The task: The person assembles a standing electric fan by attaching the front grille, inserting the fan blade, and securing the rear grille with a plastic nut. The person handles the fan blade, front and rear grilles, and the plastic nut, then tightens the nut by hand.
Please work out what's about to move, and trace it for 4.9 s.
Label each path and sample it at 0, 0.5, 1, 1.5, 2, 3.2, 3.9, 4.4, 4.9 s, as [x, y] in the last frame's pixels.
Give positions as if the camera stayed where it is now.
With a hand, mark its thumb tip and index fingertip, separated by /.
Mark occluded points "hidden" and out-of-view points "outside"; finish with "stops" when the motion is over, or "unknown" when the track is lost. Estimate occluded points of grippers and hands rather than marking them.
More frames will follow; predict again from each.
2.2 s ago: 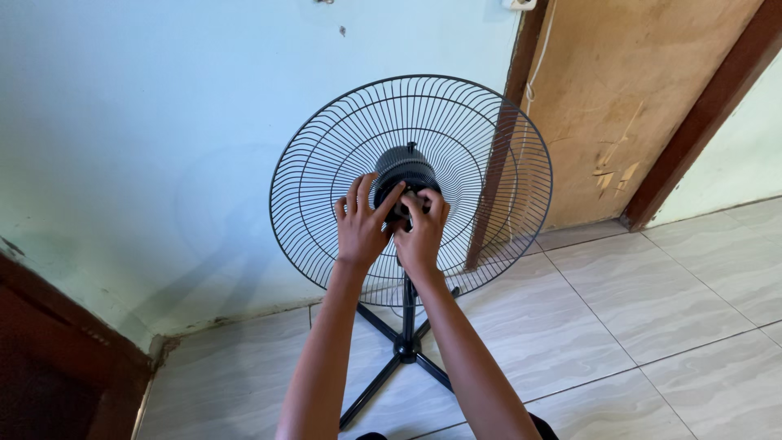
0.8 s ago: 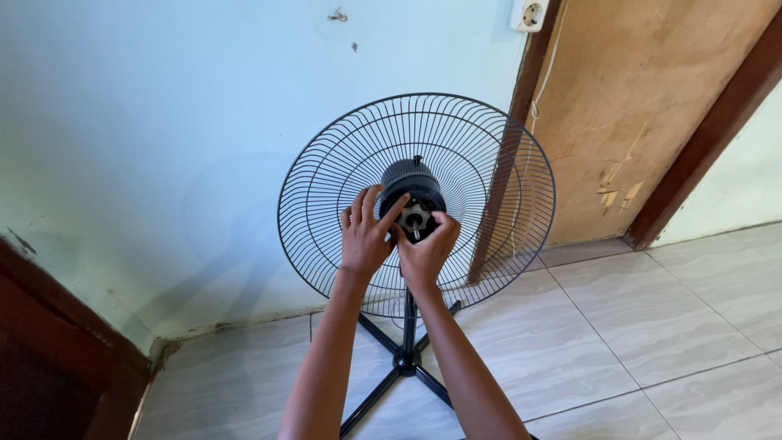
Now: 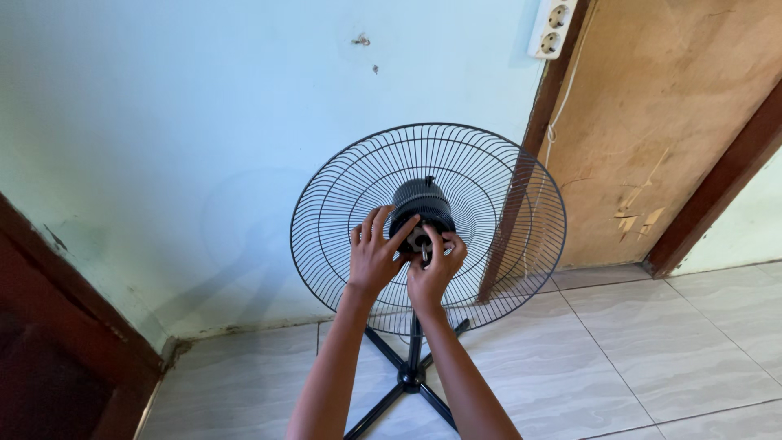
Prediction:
left hand: [413, 254]/[417, 218] [413, 254]/[416, 220] [413, 255]/[415, 222] [414, 255]/[413, 216] [413, 254]/[414, 216] [406, 253]/[411, 217] [398, 249]/[412, 217] stops
right hand: [418, 254]/[428, 226] [421, 253]/[432, 228] [414, 254]/[422, 228] [421, 256]/[425, 228] [417, 257]/[423, 228] [410, 251]/[438, 225] [400, 249]/[436, 230] stops

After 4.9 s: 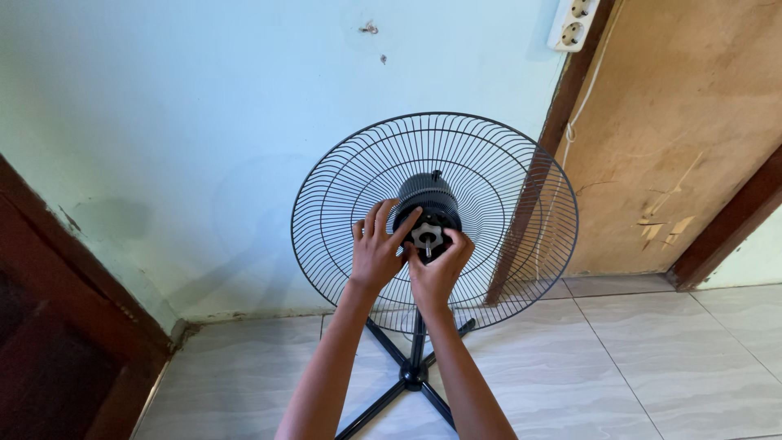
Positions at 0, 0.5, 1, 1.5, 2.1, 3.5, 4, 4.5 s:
white plastic lock nut: [426, 236] [428, 235] [429, 235] [429, 235] [426, 238] [418, 251] [457, 311] [692, 418]
left hand: [406, 244]/[419, 212] [403, 243]/[418, 210] [405, 247]/[417, 210] [413, 249]/[417, 209] [413, 248]/[416, 210] [410, 247]/[409, 239] [435, 269]/[434, 263] [637, 379]/[628, 358]
right hand: [407, 243]/[446, 228] [405, 242]/[448, 224] [409, 247]/[443, 226] [421, 256]/[429, 215] [419, 248]/[431, 222] [429, 250]/[424, 231] [455, 266]/[454, 256] [669, 385]/[657, 367]

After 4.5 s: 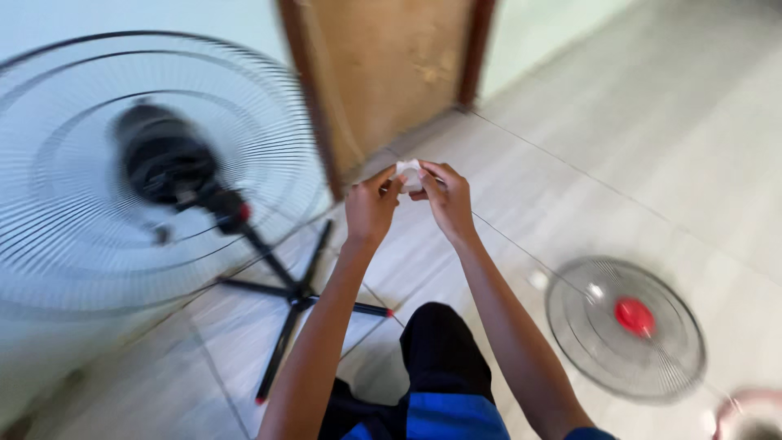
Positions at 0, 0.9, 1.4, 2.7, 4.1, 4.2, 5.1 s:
white plastic lock nut: [409, 176] [556, 222] [547, 241] [551, 247] stops
black wire rear grille with open hub: [153, 175] [153, 175] [153, 175] [153, 175] [153, 175] [153, 175] [190, 131]
left hand: [404, 178]/[396, 166] [552, 226]/[548, 221] [541, 244]/[540, 241] [374, 228]/[382, 226] outside outside outside
right hand: [422, 169]/[416, 162] [567, 227]/[566, 225] [555, 243]/[557, 245] [417, 213]/[399, 215] [266, 89]/[252, 67] [284, 54]/[269, 29] [330, 37]/[316, 36]

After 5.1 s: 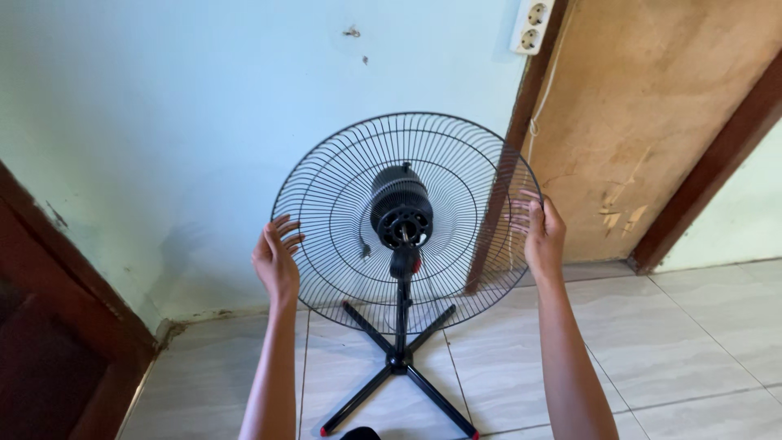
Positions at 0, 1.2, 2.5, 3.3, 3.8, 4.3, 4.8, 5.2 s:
black wire rear grille with open hub: [404, 225] outside outside outside outside outside outside outside
left hand: [267, 223]/[287, 217] [683, 365]/[705, 381] outside outside outside outside outside unknown

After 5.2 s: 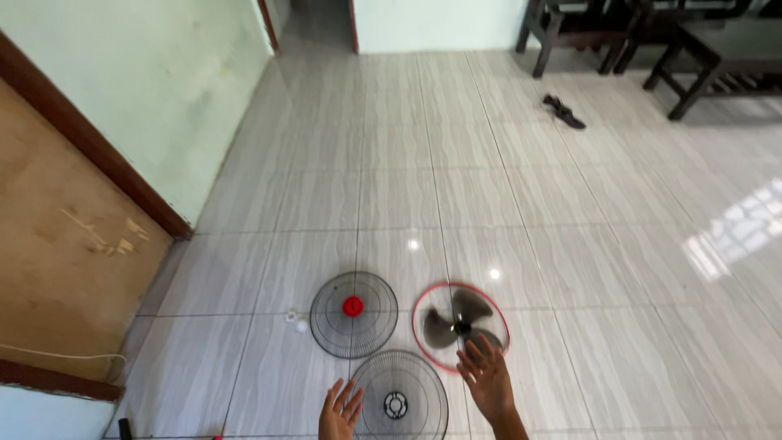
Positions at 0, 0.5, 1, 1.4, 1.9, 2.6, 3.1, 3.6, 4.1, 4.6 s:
black wire rear grille with open hub: [396, 403] [396, 403] [396, 403] [396, 403] [396, 403] [396, 403] [396, 403] [396, 403] [378, 416] [370, 406]
left hand: [329, 389]/[340, 383] outside/[344, 438] outside outside/[406, 433] outside/[375, 410] [328, 356]/[337, 345] [328, 367]/[336, 367] [336, 425]/[323, 409] [336, 417]/[324, 411] [321, 398]/[325, 403]
right hand: [498, 350]/[481, 337] [565, 382]/[532, 364] [607, 392]/[560, 374] [589, 336]/[547, 330] [542, 320]/[506, 314] [476, 310]/[453, 309] [422, 339]/[410, 340] [409, 392]/[420, 382] [410, 396]/[420, 390] [404, 387]/[412, 383]

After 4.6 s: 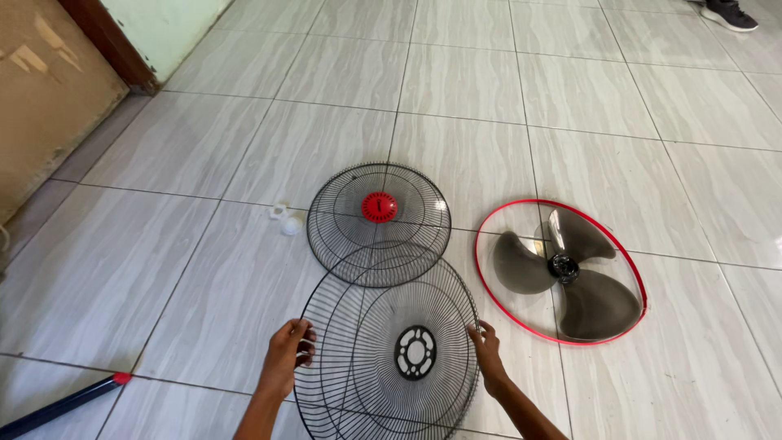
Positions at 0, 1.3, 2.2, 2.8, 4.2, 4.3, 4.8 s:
black wire rear grille with open hub: [400, 352] [345, 282] outside outside outside outside hidden
left hand: [302, 323]/[312, 334] [262, 363]/[241, 344] outside outside unknown
right hand: [471, 325]/[481, 322] [463, 271]/[443, 216] outside outside outside outside outside

